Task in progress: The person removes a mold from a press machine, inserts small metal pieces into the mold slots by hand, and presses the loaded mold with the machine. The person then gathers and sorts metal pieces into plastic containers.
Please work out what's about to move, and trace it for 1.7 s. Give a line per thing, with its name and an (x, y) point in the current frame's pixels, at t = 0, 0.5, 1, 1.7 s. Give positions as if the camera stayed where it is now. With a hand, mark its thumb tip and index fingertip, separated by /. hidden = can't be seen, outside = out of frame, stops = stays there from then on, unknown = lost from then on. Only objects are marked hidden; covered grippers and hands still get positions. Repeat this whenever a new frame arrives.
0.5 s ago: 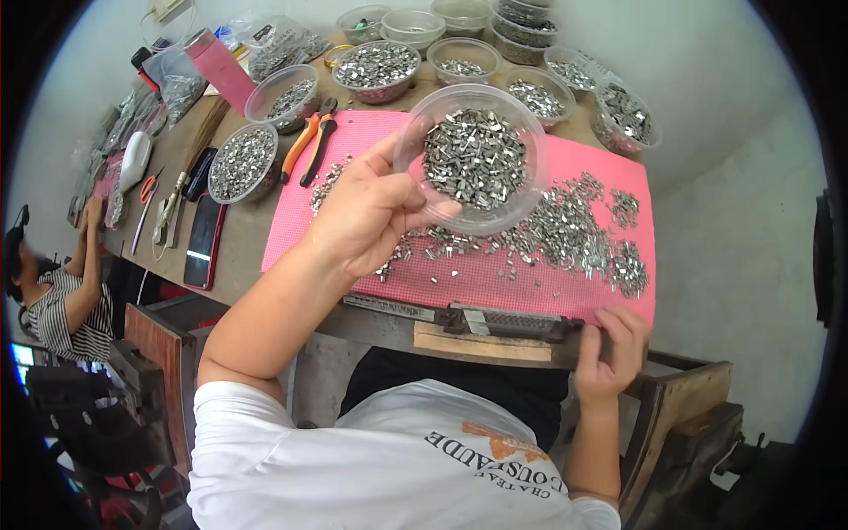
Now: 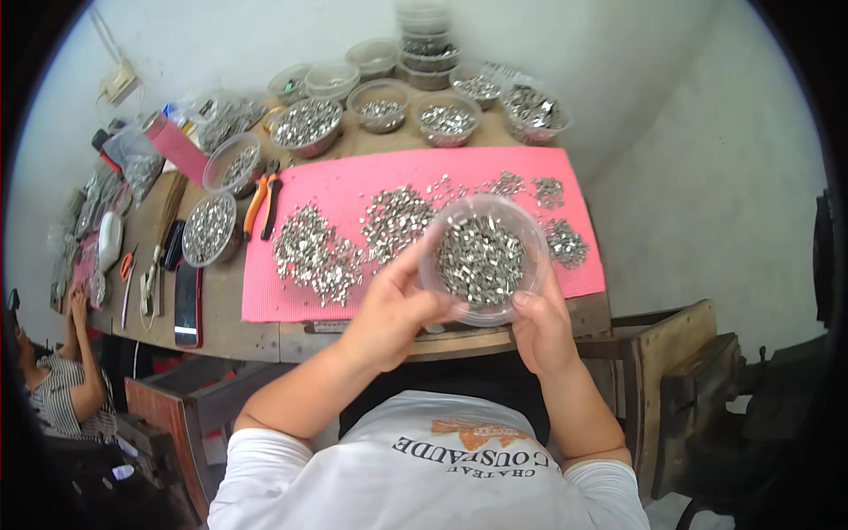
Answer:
clear plastic tub of metal pieces: (484, 260) (614, 174) (548, 62) (535, 73)
left hand: (448, 302)/(442, 228) (483, 302)/(496, 274) (473, 331)/(495, 303) (501, 342)/(530, 318)
right hand: (518, 296)/(515, 230) (641, 212)/(617, 168) (570, 67)/(563, 74) (570, 57)/(579, 61)

